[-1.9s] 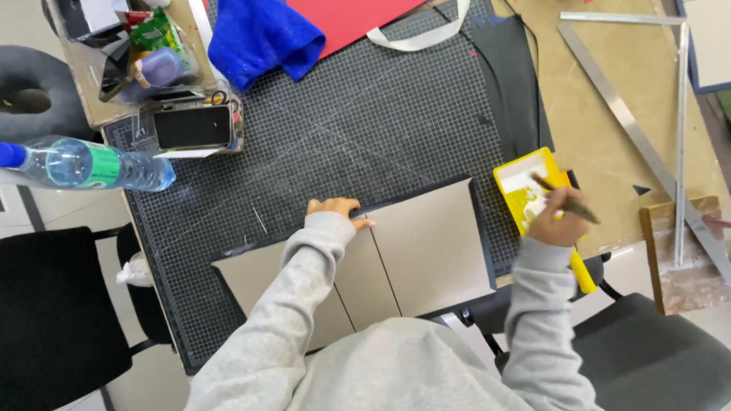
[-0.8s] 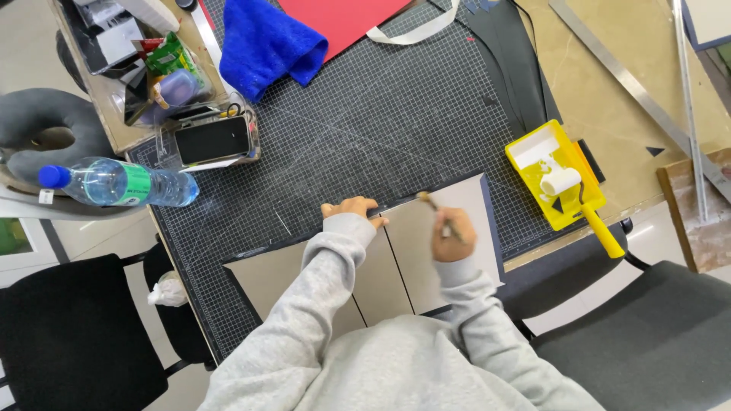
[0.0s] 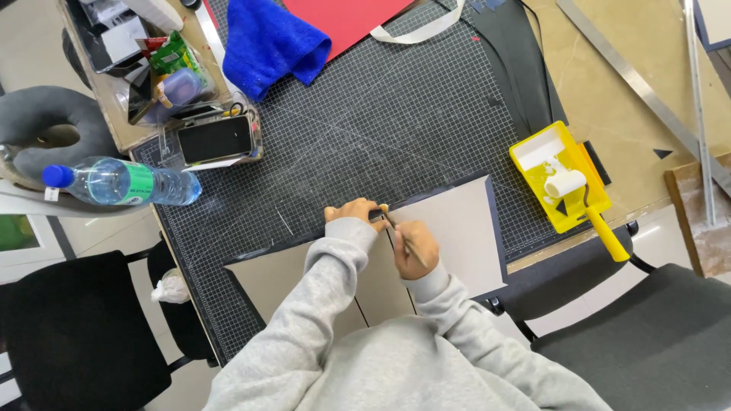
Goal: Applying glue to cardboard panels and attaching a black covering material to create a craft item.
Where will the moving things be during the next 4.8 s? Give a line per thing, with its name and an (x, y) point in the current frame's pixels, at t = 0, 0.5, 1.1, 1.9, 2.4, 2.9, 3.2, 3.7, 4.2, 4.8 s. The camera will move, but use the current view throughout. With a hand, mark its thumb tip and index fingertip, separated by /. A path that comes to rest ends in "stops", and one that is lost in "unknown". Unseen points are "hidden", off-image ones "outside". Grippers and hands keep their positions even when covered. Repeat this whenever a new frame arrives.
wooden glue brush: (404, 240) (463, 228) (474, 206) (601, 177) (508, 194) (480, 199) (498, 195) (459, 212) (493, 202) (509, 197)
left hand: (387, 223)/(379, 213) (382, 221)/(382, 207) (386, 223)/(397, 189) (378, 223)/(388, 200) (389, 218)/(385, 203) (393, 222)/(392, 205) stops
right hand: (396, 229)/(394, 235) (458, 218)/(453, 221) (470, 201)/(464, 205) (601, 167)/(590, 177) (508, 185)/(503, 188) (476, 191)/(470, 196) (498, 189)/(490, 191) (455, 203)/(449, 208) (491, 190)/(482, 195) (508, 185)/(498, 189)

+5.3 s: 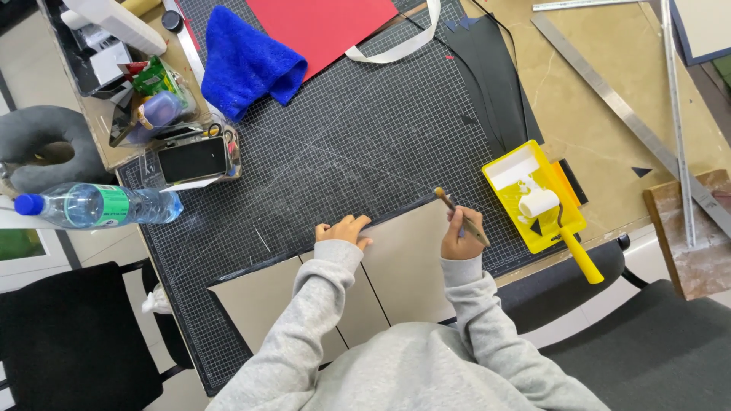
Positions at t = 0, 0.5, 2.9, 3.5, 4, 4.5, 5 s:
wooden glue brush: (463, 217) (458, 224) hidden (525, 242) stops
three-panel cardboard with black covering: (354, 290) (354, 290) (375, 215) (371, 154) (336, 161) (325, 164) (327, 166)
left hand: (367, 241)/(368, 224) (366, 242)/(367, 223) outside outside (255, 355)/(259, 363) (267, 294)/(245, 252) (270, 330)/(258, 305)
right hand: (460, 208)/(454, 211) (457, 215)/(450, 217) (542, 253)/(561, 243) (432, 302)/(461, 306) (351, 327)/(357, 337) (327, 328)/(328, 344) (326, 326)/(327, 343)

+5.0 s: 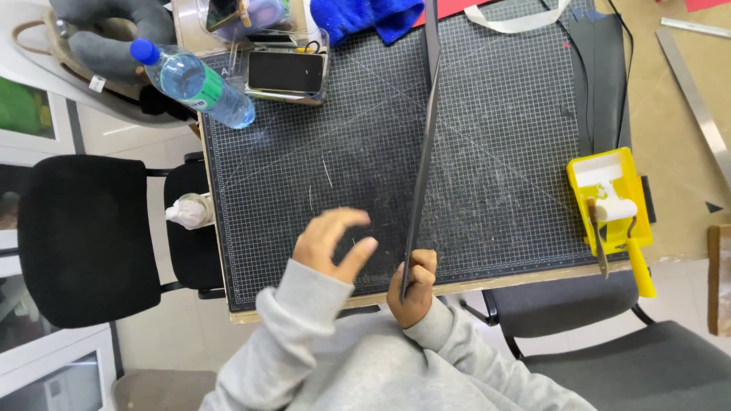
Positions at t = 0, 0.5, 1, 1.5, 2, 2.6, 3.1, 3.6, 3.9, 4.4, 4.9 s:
three-panel cardboard with black covering: (431, 114) (461, 118) (466, 171) (362, 227) (333, 236) (344, 250) (355, 243) (372, 230) (361, 242) (353, 232) (349, 235)
left hand: (378, 244)/(368, 217) (423, 296)/(407, 266) (354, 269)/(314, 246) (235, 287)/(186, 259) (229, 265)/(178, 233) (258, 299)/(237, 297) (353, 244)/(356, 243) (362, 218)/(366, 223) (352, 221)/(351, 226) (392, 206)/(397, 213) (404, 199)/(407, 220)
right hand: (408, 263)/(406, 280) (413, 259)/(424, 268) (449, 216)/(469, 206) (450, 178)/(451, 161) (360, 230)/(353, 216) (368, 241)/(359, 242) (369, 238)/(360, 245) (389, 214)/(386, 218) (427, 214)/(420, 218) (414, 201)/(412, 207) (435, 195)/(433, 200)

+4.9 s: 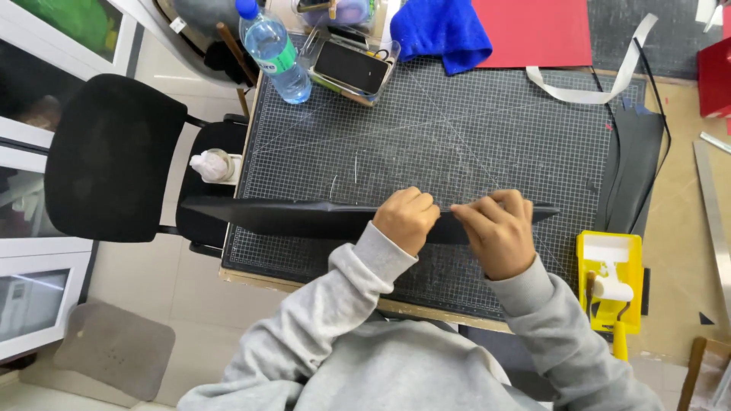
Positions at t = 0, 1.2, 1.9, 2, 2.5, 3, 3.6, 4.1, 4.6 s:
three-panel cardboard with black covering: (368, 220) (374, 230) (377, 236) (374, 239) (385, 235) (391, 239) (387, 232) (376, 234) (395, 255)
left hand: (428, 204)/(425, 223) (468, 226)/(454, 235) (322, 222)/(327, 226) (327, 222)/(331, 225) (305, 216)/(303, 226) (295, 213)/(287, 222) (254, 210)/(251, 213) (242, 219)/(233, 225) (218, 258)/(213, 257)
right hand: (457, 209)/(454, 213) (513, 230)/(509, 224) (452, 237)/(445, 234) (381, 238)/(374, 238) (327, 220)/(328, 227) (296, 216)/(298, 225) (271, 209)/(277, 221) (269, 212)/(260, 222) (438, 255)/(437, 275)

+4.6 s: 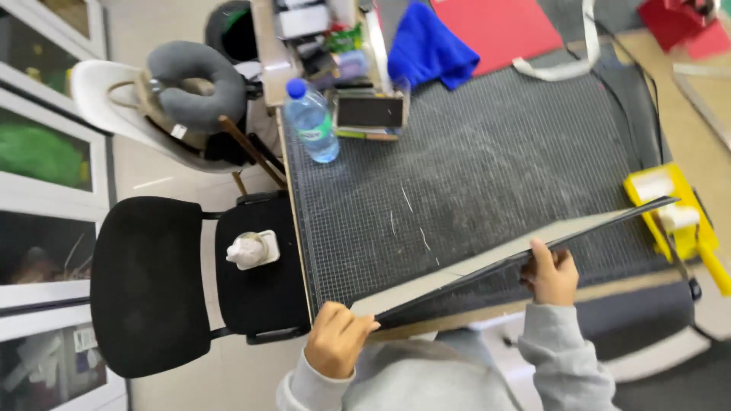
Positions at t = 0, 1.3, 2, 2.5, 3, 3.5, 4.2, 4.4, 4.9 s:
three-panel cardboard with black covering: (503, 258) (473, 182) (481, 178) stops
blue cloth: (429, 51) (429, 51) (649, 102) (557, 287) (556, 279) (406, 273) (375, 216) stops
orange scraper with black edge: hidden (700, 207) (700, 207) (700, 207) (700, 207) (700, 207) (689, 212) (694, 209) (717, 207)
left hand: (376, 321)/(368, 323) (435, 225)/(429, 204) (435, 222)/(429, 201) (490, 254)/(471, 207) (484, 255)/(471, 208) (347, 264)/(348, 252) (445, 214)/(404, 180) (448, 228)/(405, 196) (587, 185)/(552, 142)
right hand: (540, 242)/(544, 261) (470, 113)/(477, 92) outside (491, 250)/(494, 244) (517, 230)/(522, 228) (642, 190)/(631, 182) (686, 221)/(692, 225) (690, 213)/(703, 218) (712, 216)/(713, 198)

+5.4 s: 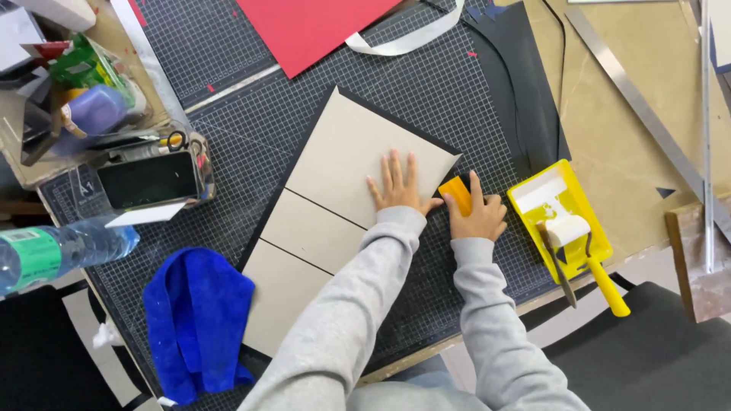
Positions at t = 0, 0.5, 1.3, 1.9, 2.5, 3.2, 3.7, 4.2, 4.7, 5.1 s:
blue cloth: (196, 322) (196, 322) (196, 322) (196, 322) (196, 322) (196, 322) (196, 322) (222, 260) (226, 59) (226, 59)
orange scraper with black edge: (456, 194) (474, 165) (465, 168) (454, 176) (445, 196) (440, 195) (453, 204) (454, 208) (438, 212) (428, 222)
left hand: (442, 200)/(411, 155) (438, 201)/(450, 174) (439, 201)/(443, 172) (434, 198)/(432, 162) (425, 225)/(424, 168) (421, 217)/(423, 164) (274, 263)/(233, 222) (195, 274)/(193, 256) (401, 222)/(377, 163) (408, 243)/(387, 181)
right hand: (445, 192)/(472, 173) (463, 164)/(495, 151) (456, 163)/(488, 148) (444, 172)/(474, 150) (438, 195)/(464, 172) (429, 198)/(452, 174) (441, 206)/(478, 187) (446, 208)/(473, 191) (425, 211)/(453, 192) (420, 220)/(444, 199)

